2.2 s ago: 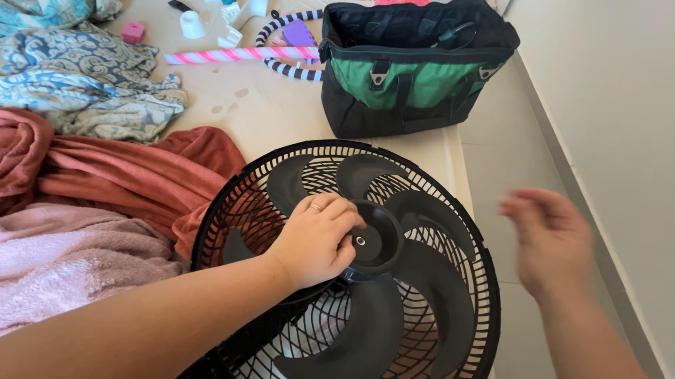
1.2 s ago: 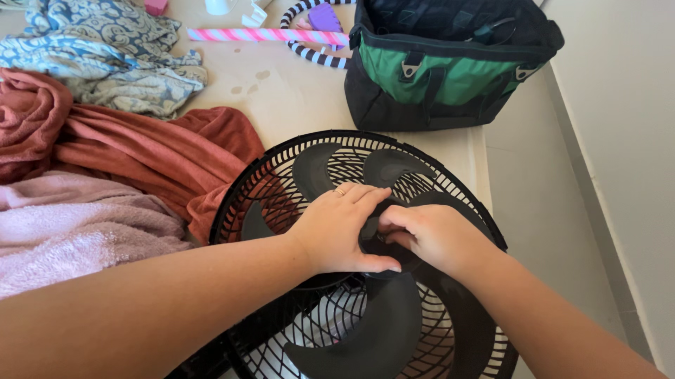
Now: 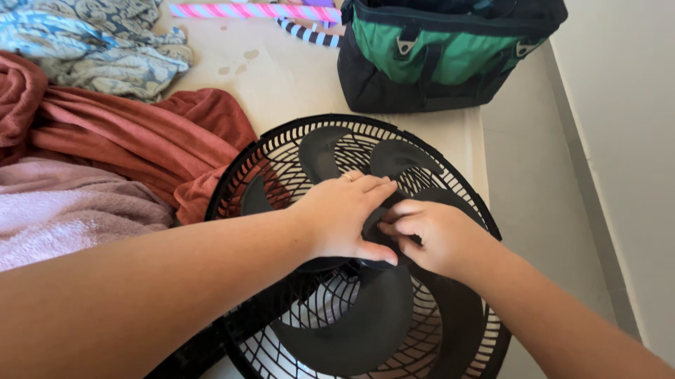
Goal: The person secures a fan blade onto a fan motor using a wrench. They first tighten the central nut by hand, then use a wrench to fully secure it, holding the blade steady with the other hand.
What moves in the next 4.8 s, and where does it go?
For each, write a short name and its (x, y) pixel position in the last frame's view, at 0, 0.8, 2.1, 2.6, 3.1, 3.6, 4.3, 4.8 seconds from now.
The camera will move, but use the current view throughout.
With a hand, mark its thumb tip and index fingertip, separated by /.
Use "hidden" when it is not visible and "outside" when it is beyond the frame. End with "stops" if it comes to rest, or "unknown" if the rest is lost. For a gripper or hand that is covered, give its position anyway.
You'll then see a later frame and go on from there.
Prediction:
small metal nut: hidden hidden (393, 216) hidden hidden hidden hidden (393, 231)
left hand: (388, 262)/(390, 183) (399, 260)/(388, 173) (388, 267)/(371, 175) (382, 272)/(368, 188) (381, 273)/(369, 188) (382, 277)/(372, 182) stops
right hand: (396, 246)/(393, 239) (392, 230)/(391, 222) (401, 220)/(397, 210) (433, 195)/(428, 193) (403, 213)/(421, 201) (405, 214)/(419, 203) (408, 218)/(417, 195) (404, 236)/(397, 229)

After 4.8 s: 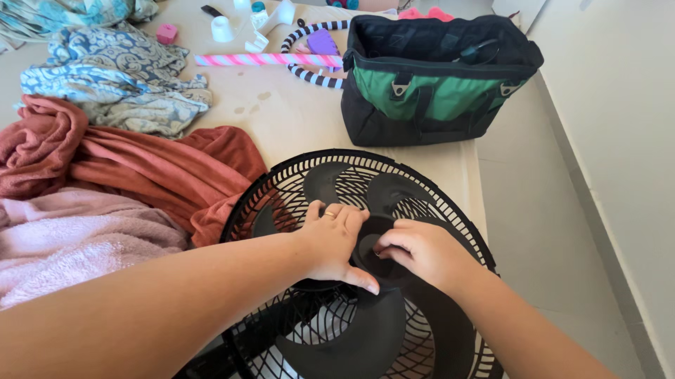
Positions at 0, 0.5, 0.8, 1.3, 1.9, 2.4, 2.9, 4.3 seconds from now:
right hand: (388, 257)/(382, 250) (381, 262)/(380, 251) (389, 252)/(383, 244) (396, 261)/(391, 248) (385, 251)/(388, 247) (379, 249)/(378, 244) (380, 254)/(378, 245) (388, 245)/(379, 233)

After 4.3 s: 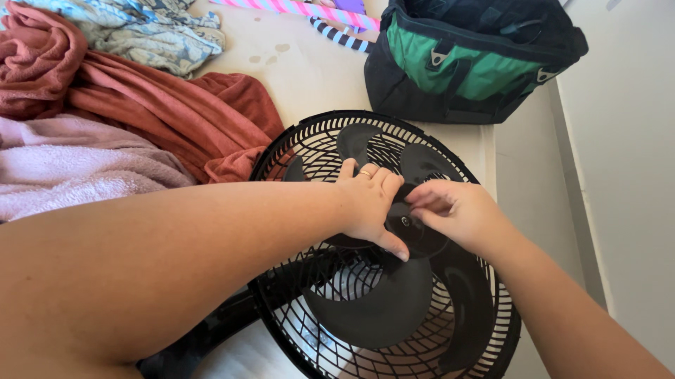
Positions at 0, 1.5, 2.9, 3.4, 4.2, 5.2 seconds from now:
right hand: (423, 215)/(414, 202) (420, 226)/(413, 220) (424, 225)/(417, 221) (420, 225)/(421, 222) (432, 222)/(425, 212) (425, 229)/(423, 219)

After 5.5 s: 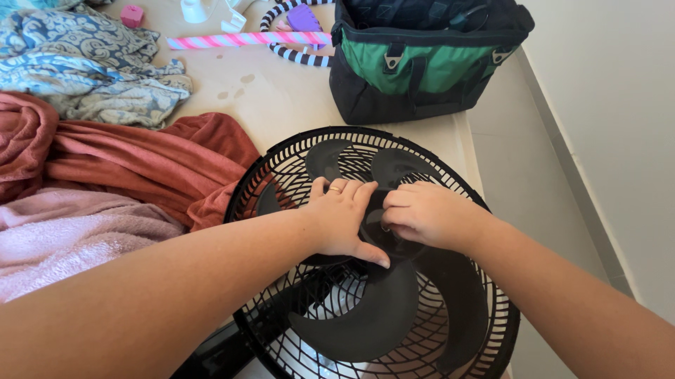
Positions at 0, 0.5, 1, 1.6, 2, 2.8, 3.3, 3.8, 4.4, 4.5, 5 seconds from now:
right hand: (401, 236)/(394, 227) (392, 223)/(392, 214) (393, 233)/(393, 223) (398, 232)/(389, 227) (401, 231)/(389, 224) (396, 230)/(392, 221) (393, 222)/(389, 216) (403, 233)/(400, 224) (397, 230)/(394, 220) stops

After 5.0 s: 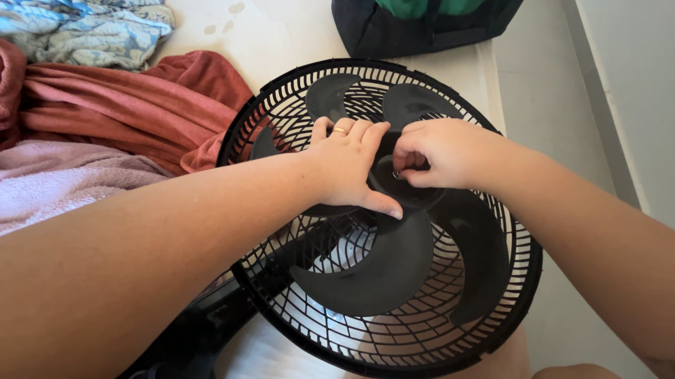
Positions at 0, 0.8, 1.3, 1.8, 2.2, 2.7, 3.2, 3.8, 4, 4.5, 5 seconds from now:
right hand: (406, 181)/(406, 174) (404, 181)/(413, 170) (410, 174)/(405, 171) (421, 176)/(419, 170) (409, 179)/(408, 172) (406, 180)/(402, 169) (412, 176)/(404, 172) (411, 173)/(410, 171) (410, 175)/(404, 173) (412, 175)/(407, 174) (399, 181)/(418, 163)

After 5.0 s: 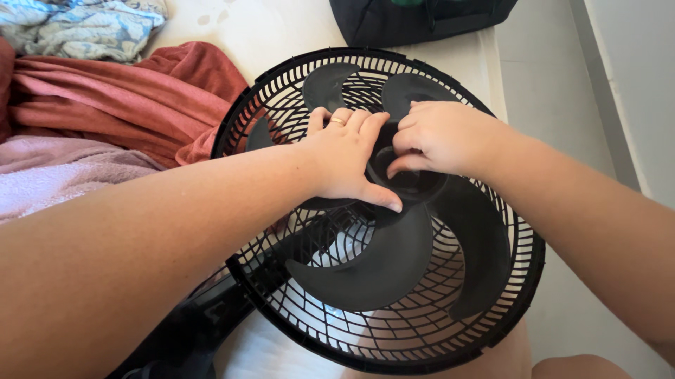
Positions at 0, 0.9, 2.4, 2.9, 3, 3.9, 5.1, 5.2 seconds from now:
right hand: (397, 176)/(416, 159) (411, 166)/(403, 162) (404, 167)/(401, 157) (409, 169)/(408, 158) (407, 166)/(407, 154) (409, 168)/(409, 156) stops

